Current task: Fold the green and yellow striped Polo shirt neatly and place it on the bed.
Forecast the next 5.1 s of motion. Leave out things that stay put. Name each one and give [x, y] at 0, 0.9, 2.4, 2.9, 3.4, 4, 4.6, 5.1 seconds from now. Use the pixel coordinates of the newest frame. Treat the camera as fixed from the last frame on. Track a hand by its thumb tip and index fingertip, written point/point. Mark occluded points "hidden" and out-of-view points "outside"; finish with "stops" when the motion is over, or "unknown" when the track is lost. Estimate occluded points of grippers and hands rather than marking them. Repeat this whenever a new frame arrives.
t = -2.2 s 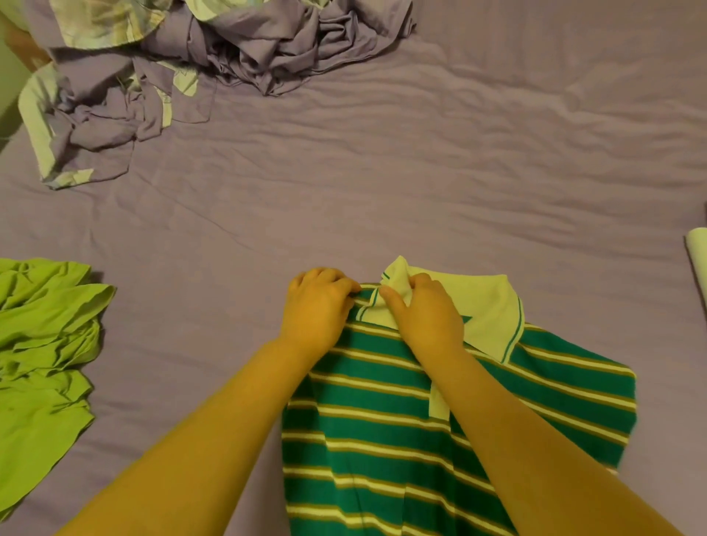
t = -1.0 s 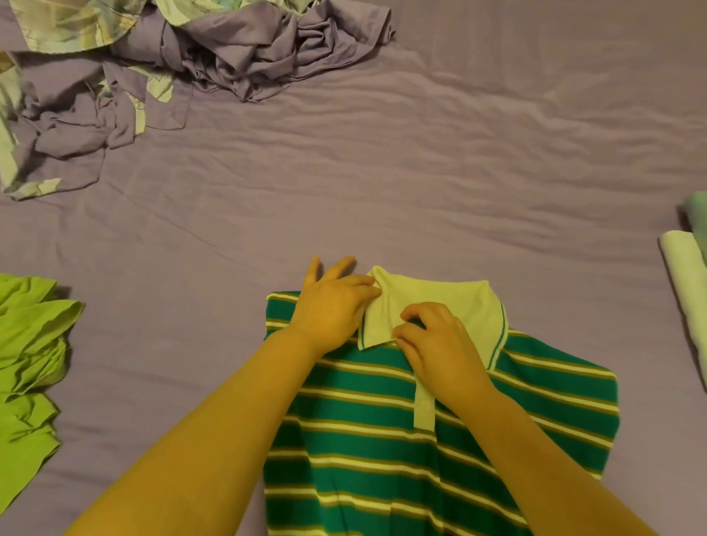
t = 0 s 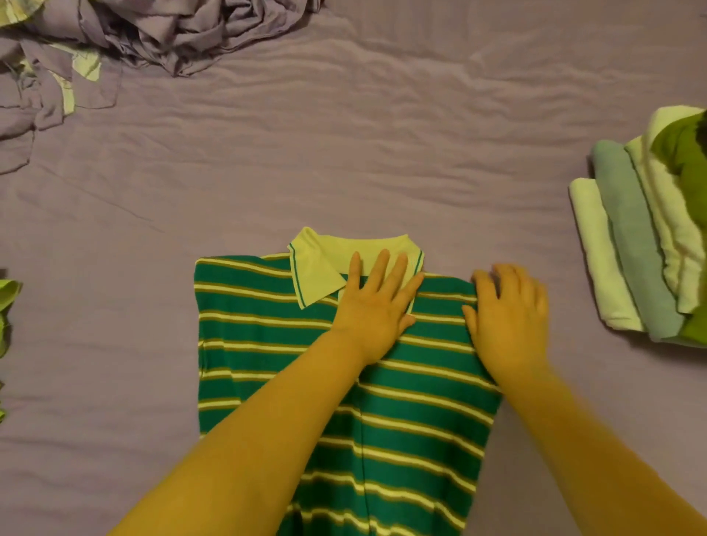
green and yellow striped polo shirt: [356, 414] [356, 422] [356, 433] [358, 350] [352, 333] [362, 343] [350, 338] [351, 339]
left hand: [416, 312]/[422, 266] outside/[290, 507] [243, 442]/[249, 443] [253, 275]/[240, 285] [283, 297]/[280, 279] [187, 357]/[184, 382] [341, 414]/[351, 388] [436, 435]/[422, 408]
right hand: [471, 315]/[482, 284] outside/[381, 519] [433, 455]/[430, 436] [470, 290]/[471, 306] [372, 332]/[381, 307] [294, 408]/[301, 405] [445, 407]/[451, 384] [491, 402]/[497, 393]

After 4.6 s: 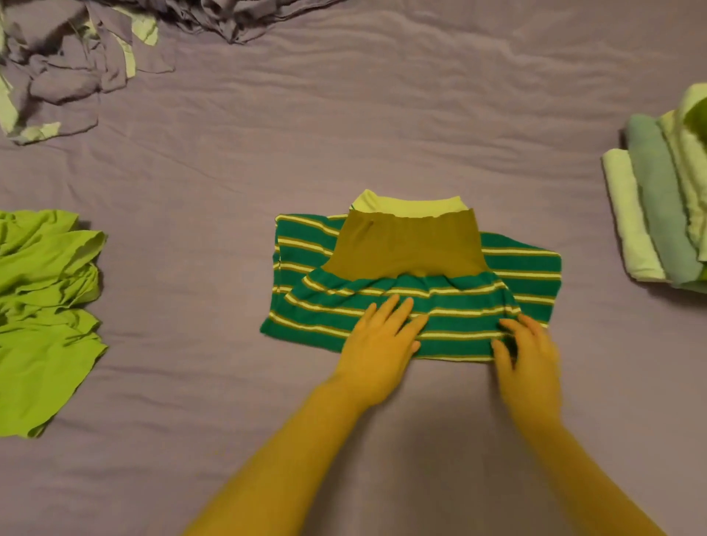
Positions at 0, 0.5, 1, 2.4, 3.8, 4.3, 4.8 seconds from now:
green and yellow striped polo shirt: [411, 285] [430, 289] [427, 282] [317, 265] hidden outside outside
left hand: [411, 343]/[413, 327] [487, 364]/[471, 345] [556, 397]/[531, 356] [318, 252]/[265, 250] outside outside outside
right hand: [495, 341]/[499, 324] [533, 338]/[536, 332] [529, 264]/[529, 255] [358, 246]/[358, 234] outside outside outside

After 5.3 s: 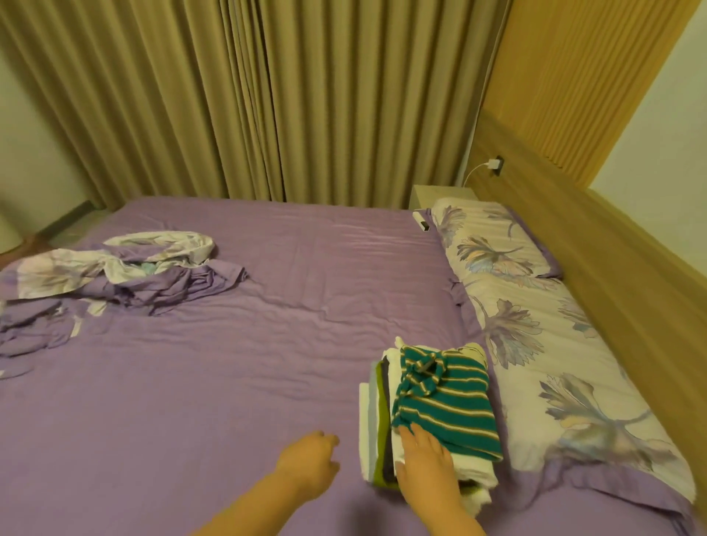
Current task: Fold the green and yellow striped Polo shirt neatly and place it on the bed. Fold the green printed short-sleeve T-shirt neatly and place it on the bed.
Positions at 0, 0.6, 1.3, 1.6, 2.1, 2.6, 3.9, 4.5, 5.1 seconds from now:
green and yellow striped polo shirt: [445, 400] [432, 413] stops
left hand: [337, 455]/[334, 431] outside outside outside outside outside outside outside outside
right hand: [395, 450]/[399, 412] outside outside outside outside outside outside outside outside

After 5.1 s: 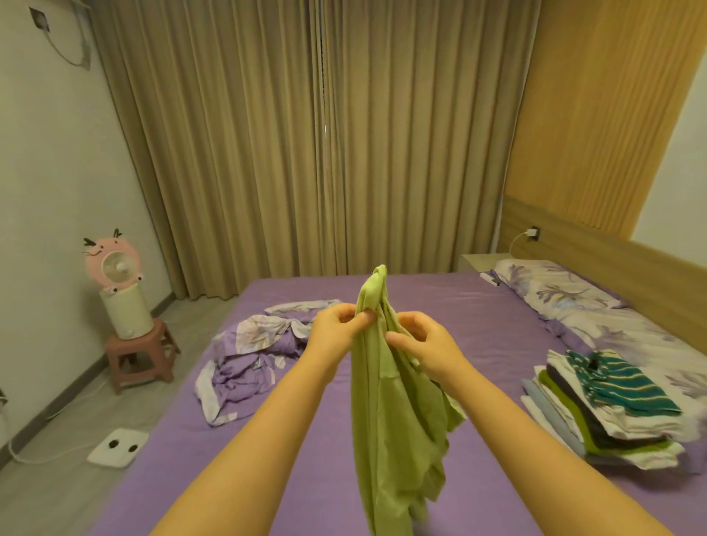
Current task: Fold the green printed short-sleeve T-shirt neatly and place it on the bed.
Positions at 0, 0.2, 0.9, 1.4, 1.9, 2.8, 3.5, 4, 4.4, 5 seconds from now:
green printed short-sleeve T-shirt: [395, 409] [390, 410] [399, 403] [382, 397] [403, 407] [375, 414] [355, 422] [348, 430] [331, 422] [409, 424]
left hand: [371, 313]/[373, 318] [368, 307]/[362, 307] [359, 288]/[364, 286] [380, 299]/[374, 264] [397, 308]/[394, 309] [326, 253]/[320, 265] [364, 304]/[369, 307] [364, 316]/[357, 331] [358, 309]/[345, 324] [358, 329]/[359, 316]
right hand: [386, 336]/[389, 328] [402, 336]/[406, 341] [435, 295]/[441, 303] [436, 261]/[438, 279] [420, 275]/[428, 291] [434, 340]/[450, 353] [379, 345]/[381, 342] [365, 330]/[379, 333] [374, 329]/[375, 338] [496, 288]/[485, 287]

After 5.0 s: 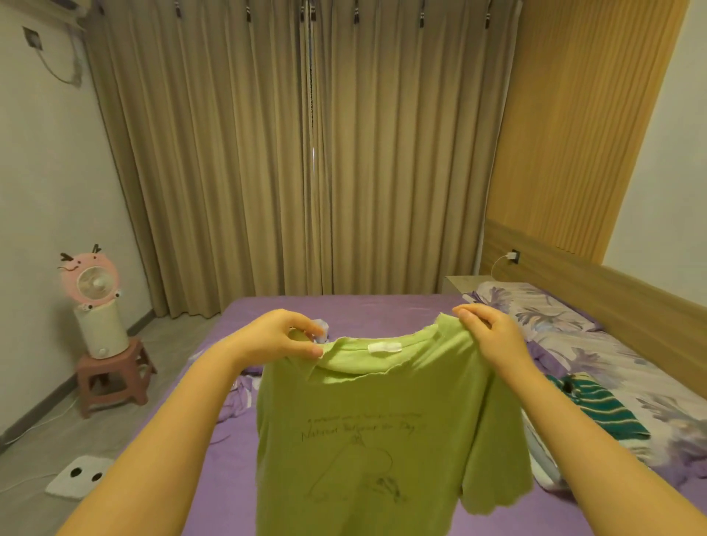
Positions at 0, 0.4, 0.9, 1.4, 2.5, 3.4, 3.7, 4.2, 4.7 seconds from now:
green printed short-sleeve T-shirt: [376, 448] [465, 459] [504, 474] [572, 507] outside [390, 506] [385, 513] [407, 498] [401, 493]
left hand: [324, 350]/[326, 337] [362, 356]/[373, 336] [391, 288]/[383, 303] [413, 281]/[417, 297] [349, 494]/[351, 493] [358, 430]/[347, 425] [419, 461]/[422, 458] [435, 443]/[425, 425] [468, 457]/[458, 451]
right hand: [460, 311]/[451, 310] [538, 340]/[534, 342] [576, 307]/[569, 314] [620, 284]/[613, 290] [431, 495]/[425, 499] [410, 438]/[415, 432] [438, 464]/[444, 459] [459, 435]/[465, 433] [478, 447]/[484, 432]

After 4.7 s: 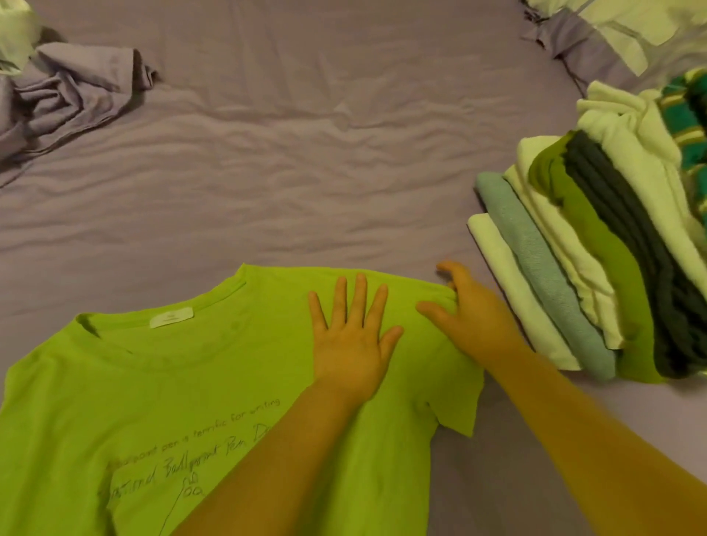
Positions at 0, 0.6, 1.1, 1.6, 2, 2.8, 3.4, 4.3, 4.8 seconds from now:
green printed short-sleeve T-shirt: [221, 459] [222, 460] [237, 460] [260, 498] [232, 500] [142, 528] outside outside outside
left hand: [396, 325]/[376, 299] [417, 340]/[394, 315] [427, 376]/[400, 335] [255, 407]/[238, 368] [24, 464]/outside outside outside outside outside
right hand: [421, 301]/[438, 260] [450, 346]/[449, 339] [485, 313]/[479, 278] [275, 401]/[290, 363] [82, 484]/[110, 434] [9, 450]/[16, 418] [2, 479]/[28, 453] [50, 492]/[50, 482] outside/[35, 496]

